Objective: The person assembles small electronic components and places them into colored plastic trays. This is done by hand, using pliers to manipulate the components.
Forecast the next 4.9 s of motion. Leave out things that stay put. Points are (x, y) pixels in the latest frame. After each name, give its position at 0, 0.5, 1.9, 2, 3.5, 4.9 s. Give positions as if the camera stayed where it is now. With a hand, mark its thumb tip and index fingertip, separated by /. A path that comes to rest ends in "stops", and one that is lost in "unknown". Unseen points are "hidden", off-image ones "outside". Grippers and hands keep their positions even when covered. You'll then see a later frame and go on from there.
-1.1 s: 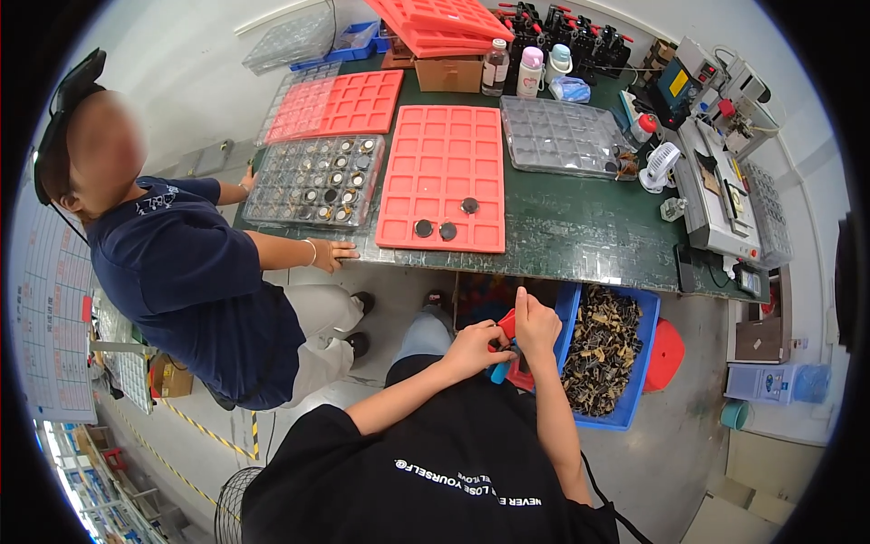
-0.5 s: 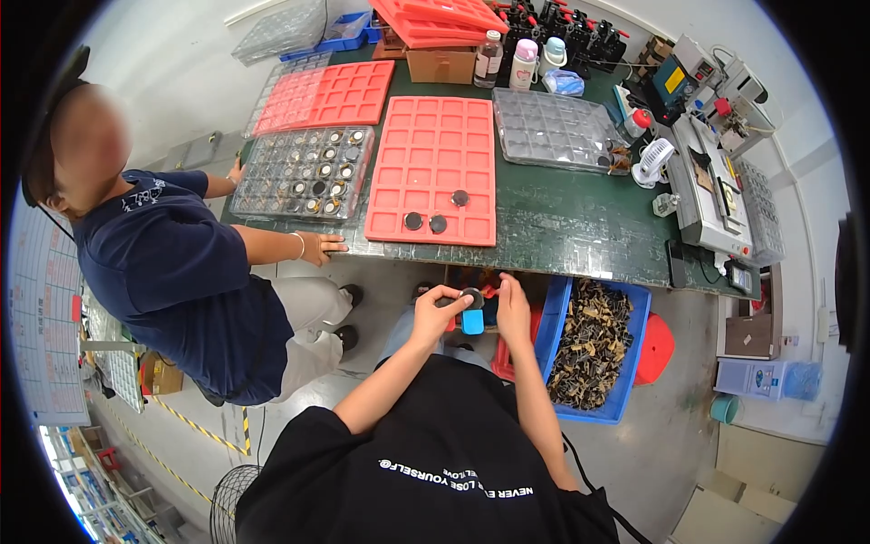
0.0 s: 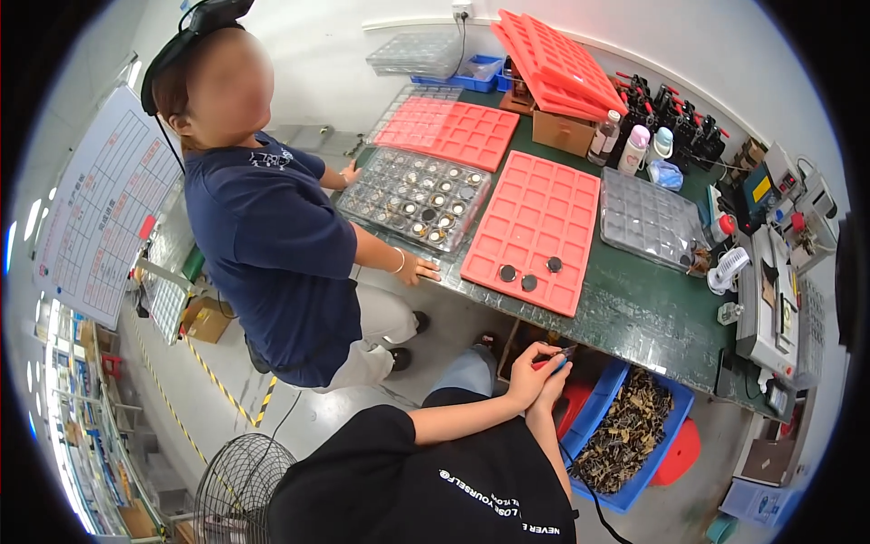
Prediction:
red-handled tool: (542, 363) (549, 373) (548, 386) (547, 395) (544, 402) (554, 371)
round black watch component: (564, 354) (556, 345) (418, 219) (415, 203) hidden hidden
left hand: (560, 357)/(556, 352) (553, 353)/(546, 342) (420, 209)/(417, 219) (412, 198)/(407, 206) (549, 256)/(556, 251) (473, 163)/(467, 157)
right hand: (568, 361)/(549, 353) (585, 356)/(569, 357) (574, 377)/(559, 386) (569, 377)/(556, 383) (541, 400)/(538, 403) (535, 368)/(534, 374)

